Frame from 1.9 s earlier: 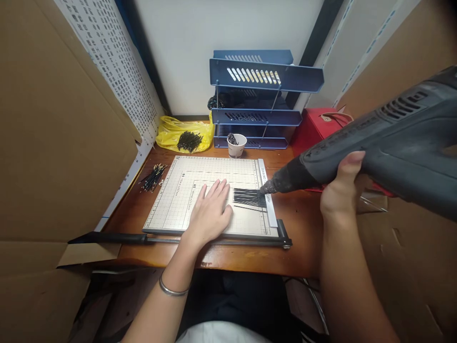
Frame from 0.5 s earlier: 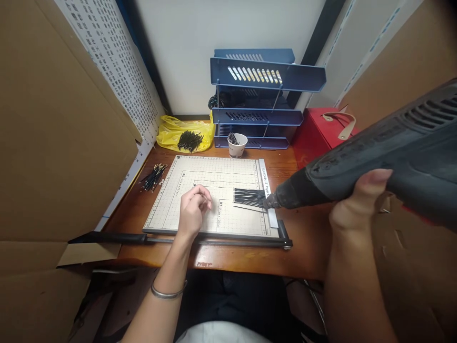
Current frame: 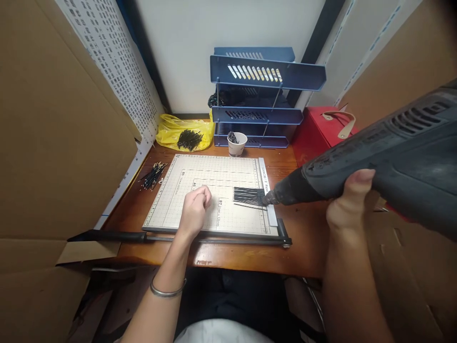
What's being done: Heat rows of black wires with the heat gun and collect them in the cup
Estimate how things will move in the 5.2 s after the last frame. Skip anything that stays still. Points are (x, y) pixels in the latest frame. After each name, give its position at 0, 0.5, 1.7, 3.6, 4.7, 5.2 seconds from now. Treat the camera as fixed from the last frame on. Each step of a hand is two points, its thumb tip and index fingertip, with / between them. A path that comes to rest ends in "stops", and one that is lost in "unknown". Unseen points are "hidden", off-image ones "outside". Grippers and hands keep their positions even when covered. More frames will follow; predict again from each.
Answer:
dark gray heat gun: (382, 152) (381, 151) (397, 148) (375, 162) (385, 156) (374, 156)
bunch of black wires: (248, 196) (248, 196) (251, 197) (235, 195) stops
left hand: (207, 198)/(204, 206) (208, 199)/(204, 206) (251, 206)/(249, 184) (211, 202)/(212, 188) (228, 199)/(229, 201) (230, 198)/(230, 204)
right hand: (359, 170)/(358, 140) (360, 168)/(351, 143) (384, 165)/(372, 139) (366, 178)/(340, 158) (373, 169)/(358, 148) (365, 168)/(351, 146)

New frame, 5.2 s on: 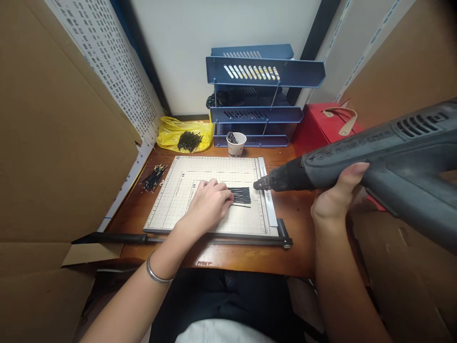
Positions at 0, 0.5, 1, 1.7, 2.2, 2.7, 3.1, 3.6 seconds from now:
dark gray heat gun: (375, 152) (386, 161) (371, 152) (358, 142) (363, 146) (356, 131) (375, 155) (378, 156)
left hand: (230, 199)/(230, 205) (232, 203)/(236, 187) (234, 201)/(234, 182) (224, 185)/(218, 173) (224, 185)/(221, 187) (203, 192)/(203, 204) (225, 195)/(219, 200) (214, 185)/(216, 194)
right hand: (365, 165)/(350, 143) (371, 176)/(350, 153) (359, 166)/(337, 149) (344, 155)/(335, 142) (351, 161)/(341, 142) (344, 146)/(338, 133) (363, 174)/(348, 152) (366, 172)/(350, 149)

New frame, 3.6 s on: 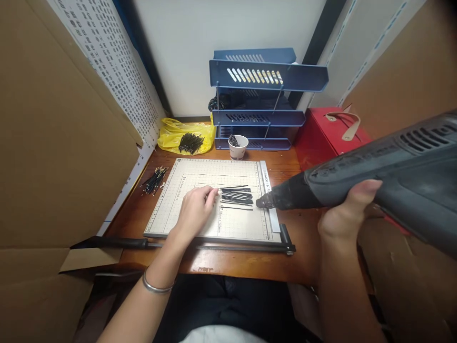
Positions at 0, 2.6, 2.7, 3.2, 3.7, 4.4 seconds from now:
dark gray heat gun: (386, 164) (307, 166) (310, 162) (317, 158) stops
left hand: (216, 189)/(218, 198) (312, 224)/(311, 204) (278, 219)/(282, 212) (234, 202)/(236, 206) (235, 198)/(236, 204) (236, 232)/(237, 231)
right hand: (374, 181)/(356, 156) (333, 169)/(297, 150) (331, 168)/(297, 148) (329, 170)/(303, 151) (333, 165)/(294, 153) (244, 250)/(237, 254)

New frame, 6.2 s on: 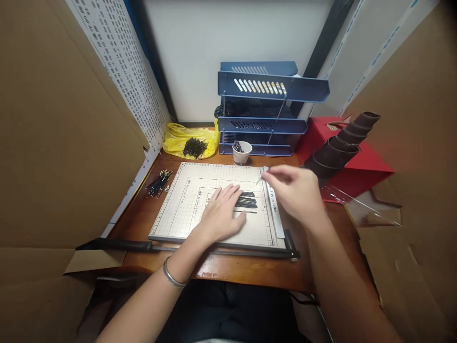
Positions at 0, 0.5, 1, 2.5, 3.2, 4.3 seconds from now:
bunch of black wires: (245, 200) (244, 201) (243, 200) (245, 202) (244, 210) (244, 212)
single black wire: (262, 177) (245, 141) hidden hidden hidden hidden
left hand: (244, 211)/(244, 191) (243, 212)/(243, 196) (243, 213)/(243, 195) (235, 205)/(239, 211) (238, 214)/(238, 218) (234, 212)/(236, 217)
right hand: (264, 174)/(264, 174) (246, 142)/(246, 141) (249, 148)/(248, 147) (272, 228)/(268, 228) (247, 215)/(248, 216) (246, 211)/(253, 216)

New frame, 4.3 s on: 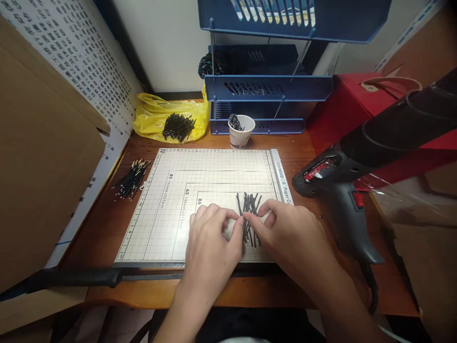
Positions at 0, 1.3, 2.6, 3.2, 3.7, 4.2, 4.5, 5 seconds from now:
left hand: (236, 218)/(239, 224) (232, 218)/(236, 225) (231, 218)/(233, 225) (234, 219)/(234, 225) (236, 219)/(237, 224) (241, 221)/(240, 223) (244, 219)/(240, 223) (246, 220)/(239, 224)
right hand: (251, 213)/(261, 219) (248, 212)/(259, 221) (244, 208)/(256, 214) unknown

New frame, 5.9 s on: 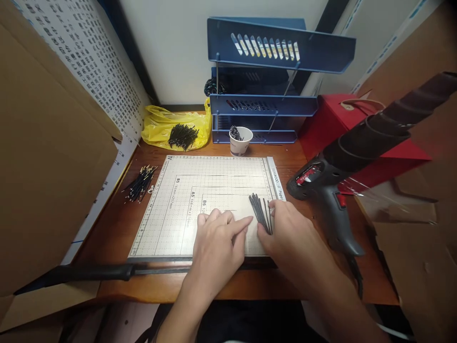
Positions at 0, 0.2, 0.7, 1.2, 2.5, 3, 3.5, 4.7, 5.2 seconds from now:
bunch of black wires: (261, 215) (261, 214) (252, 210) (248, 203) (249, 130) hidden hidden hidden hidden
white paper cup: (240, 141) (240, 141) (240, 141) (240, 141) (240, 141) (240, 141) (236, 138) (243, 238) (254, 267)
left hand: (241, 225)/(254, 220) (241, 225)/(252, 221) (242, 224)/(251, 220) (237, 219)/(245, 220) (243, 200)/(243, 188) (248, 208)/(246, 201) (247, 208)/(244, 197) (251, 248)/(220, 194) (256, 296)/(229, 212)
right hand: (265, 222)/(266, 220) (267, 222)/(271, 218) (264, 218)/(260, 219) (265, 211)/(257, 214) (251, 145)/(258, 145) unknown

